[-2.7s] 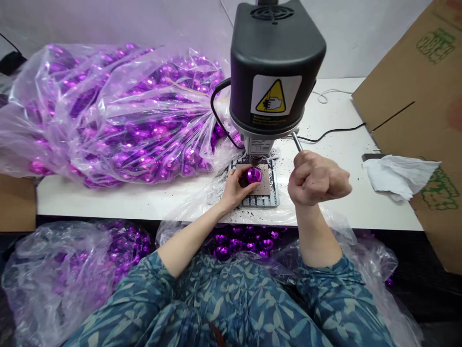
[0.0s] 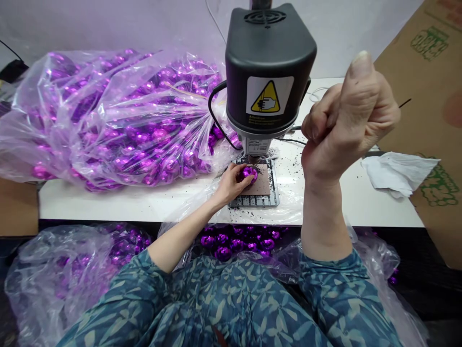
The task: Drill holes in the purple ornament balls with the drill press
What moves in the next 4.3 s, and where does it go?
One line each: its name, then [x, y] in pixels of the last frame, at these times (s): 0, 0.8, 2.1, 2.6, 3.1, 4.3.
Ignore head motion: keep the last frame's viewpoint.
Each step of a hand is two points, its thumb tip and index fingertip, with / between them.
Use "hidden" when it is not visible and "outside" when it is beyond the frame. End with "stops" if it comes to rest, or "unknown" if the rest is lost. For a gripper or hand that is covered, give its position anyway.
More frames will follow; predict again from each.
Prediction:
purple ornament ball: [249, 173] [253, 175] [247, 187] hidden hidden hidden
purple ornament ball: hidden hidden hidden hidden [215, 130] [245, 169]
left hand: [253, 177]/[249, 166] [258, 182]/[249, 170] [253, 190]/[246, 182] [226, 189]/[233, 187] [224, 137]/[224, 127] [250, 177]/[243, 163]
right hand: [372, 54]/[328, 121] [372, 65]/[332, 130] [356, 47]/[335, 113] [362, 48]/[333, 123] [364, 41]/[328, 116] [383, 54]/[336, 124]

